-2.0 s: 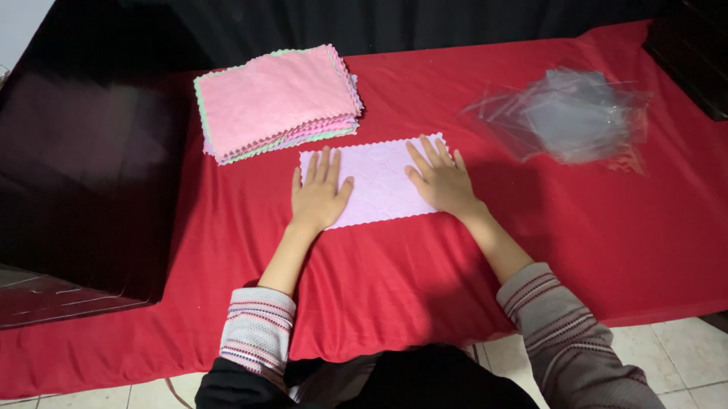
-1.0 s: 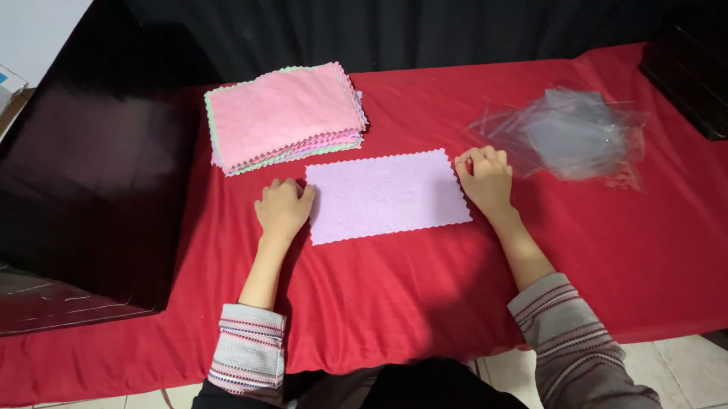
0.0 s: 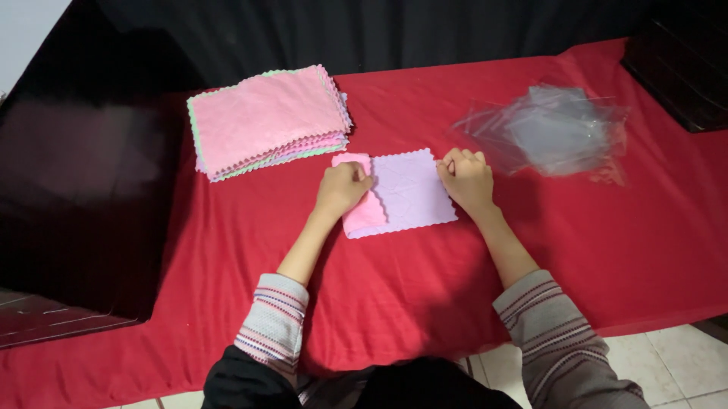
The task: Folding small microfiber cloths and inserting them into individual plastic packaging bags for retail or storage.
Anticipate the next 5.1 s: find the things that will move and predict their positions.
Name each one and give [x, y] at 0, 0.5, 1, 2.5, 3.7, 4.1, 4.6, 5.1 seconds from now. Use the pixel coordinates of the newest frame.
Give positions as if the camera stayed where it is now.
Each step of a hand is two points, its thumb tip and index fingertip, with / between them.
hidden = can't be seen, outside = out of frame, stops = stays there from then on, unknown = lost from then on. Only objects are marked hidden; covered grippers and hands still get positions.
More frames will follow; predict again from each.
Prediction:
pink and lilac microfiber cloth: [392, 193] [396, 194] [397, 194] [397, 193] [394, 195] [392, 194] [369, 193] [364, 192]
left hand: [372, 182]/[365, 187] [384, 184]/[375, 192] [388, 175]/[380, 187] [366, 194]/[376, 174] [356, 187]/[348, 158] [359, 218]/[345, 173] [351, 177]/[352, 153] [351, 198]/[353, 166]
right hand: [441, 168]/[451, 171] [441, 168]/[451, 170] [441, 169]/[450, 171] [359, 226]/[362, 186] [420, 193]/[440, 189] [425, 187]/[438, 186] [368, 186]/[365, 177] [369, 200]/[353, 179]

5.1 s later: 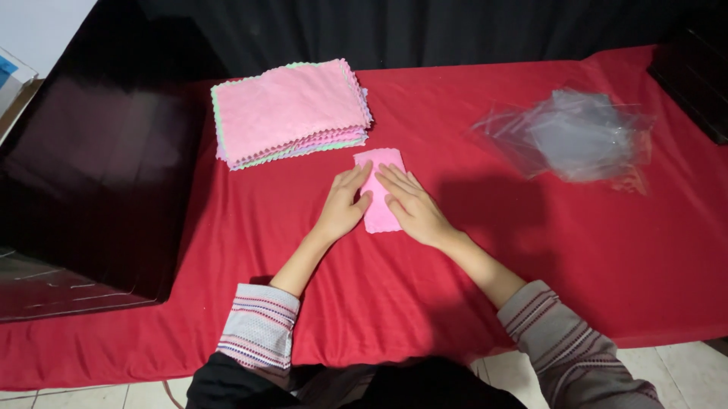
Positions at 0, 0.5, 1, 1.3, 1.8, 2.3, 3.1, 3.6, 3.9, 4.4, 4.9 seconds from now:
left hand: [370, 194]/[372, 163] [369, 196]/[365, 167] [389, 216]/[371, 172] [388, 217]/[371, 174] [364, 186]/[368, 164] [361, 187]/[368, 168] [359, 188]/[367, 168] [360, 192]/[369, 170] [356, 210]/[366, 192] [371, 225]/[374, 189] [371, 207]/[371, 197]
right hand: [387, 198]/[373, 176] [379, 214]/[376, 182] [395, 203]/[375, 187] [401, 182]/[382, 168] [402, 179]/[381, 160] [402, 228]/[375, 214] [381, 237]/[358, 223] [399, 240]/[384, 230] [427, 208]/[423, 203] [418, 214]/[414, 204] [417, 221]/[406, 200]

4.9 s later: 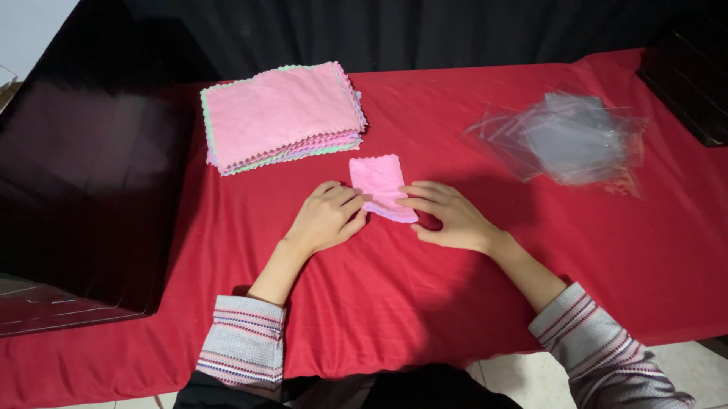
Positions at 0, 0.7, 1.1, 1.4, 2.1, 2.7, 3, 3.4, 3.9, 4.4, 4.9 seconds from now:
pink and lilac microfiber cloth: [382, 191] [397, 208] [397, 215] [388, 211] stops
left hand: [366, 212]/[365, 202] [373, 204]/[378, 200] [376, 200]/[383, 194] [370, 203]/[370, 192] [390, 234]/[377, 186] [383, 241]/[352, 176] [380, 251]/[351, 176] [380, 252]/[362, 181] [365, 203]/[362, 184] stops
right hand: [413, 225]/[401, 204] [421, 212]/[421, 194] [426, 206]/[418, 203] [414, 214]/[410, 187] [396, 231]/[378, 218] [403, 227]/[379, 214] [390, 228]/[367, 221] [385, 172]/[369, 160] [398, 242]/[369, 226] [404, 278]/[384, 278] [423, 250]/[413, 229]

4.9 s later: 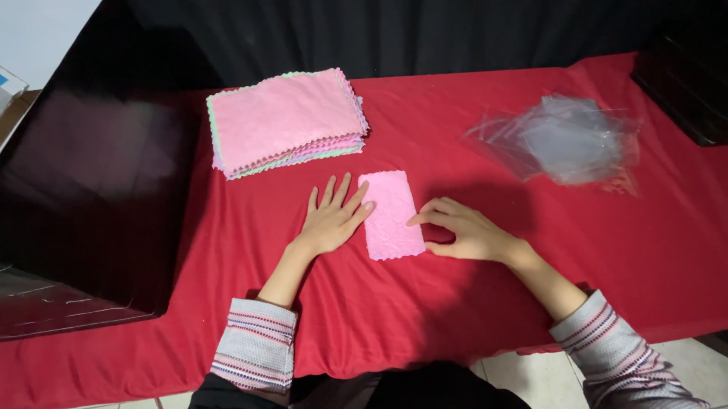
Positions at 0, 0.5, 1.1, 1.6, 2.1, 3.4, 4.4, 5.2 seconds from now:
pink and lilac microfiber cloth: [390, 215] [391, 212] [390, 206] stops
left hand: [371, 204]/[367, 185] [378, 221]/[368, 182] [374, 231]/[384, 220] [366, 232]/[373, 217] [376, 213]/[369, 212] [367, 196]/[359, 203] [398, 216]/[381, 184] [385, 229]/[379, 186]
right hand: [427, 246]/[417, 226] [418, 240]/[412, 235] [417, 245]/[411, 208] [423, 224]/[414, 217] [422, 222]/[421, 209] [407, 191]/[420, 200] [387, 229]/[381, 189] [393, 224]/[390, 182]

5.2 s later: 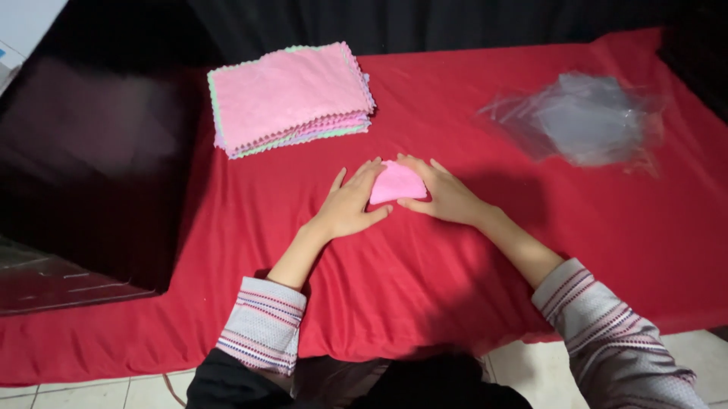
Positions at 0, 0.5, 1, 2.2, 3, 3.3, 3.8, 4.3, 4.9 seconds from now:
clear plastic bag: hidden hidden hidden hidden [576, 123] [570, 116] [424, 137] [391, 181] [355, 156]
left hand: [391, 210]/[386, 166] [373, 188]/[383, 169] [374, 171]/[372, 174] [400, 196]/[391, 165] [400, 200]/[393, 167] [401, 200]/[394, 167] [337, 145]/[381, 144] [380, 189]/[389, 176] [351, 154]/[348, 158]
right hand: [400, 205]/[397, 161] [416, 183]/[402, 167] [416, 171]/[424, 132] [398, 203]/[394, 168] [556, 140]/[563, 134] [563, 127]/[568, 125] [437, 162]/[431, 159] [425, 190]/[407, 188] [406, 212]/[387, 201]

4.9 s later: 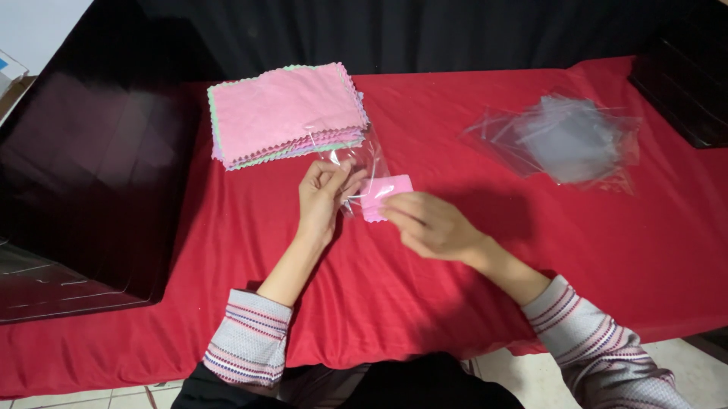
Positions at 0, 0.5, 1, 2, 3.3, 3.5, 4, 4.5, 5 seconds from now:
pink and lilac microfiber cloth: [387, 199] [387, 199] [387, 199] [387, 199] [409, 179] [410, 179] [395, 195] [399, 191] [392, 202]
clear plastic bag: [350, 168] [364, 163] [366, 165] [345, 163] [332, 154] [342, 162] [347, 155] [358, 152] [358, 149]
left hand: [347, 166]/[344, 170] [369, 181]/[359, 171] [322, 157]/[340, 148] [320, 158]/[329, 150] [310, 148]/[317, 141] [325, 155]/[331, 143] [333, 157]/[340, 143] [366, 183]/[369, 149] [385, 195]/[384, 162]
right hand: [399, 222]/[382, 211] [389, 219]/[377, 184] [387, 227]/[379, 182] [411, 188]/[418, 151] [418, 187]/[432, 154] [418, 185]/[435, 152] [403, 201]/[411, 158] [402, 195]/[404, 174] [398, 204]/[414, 153]

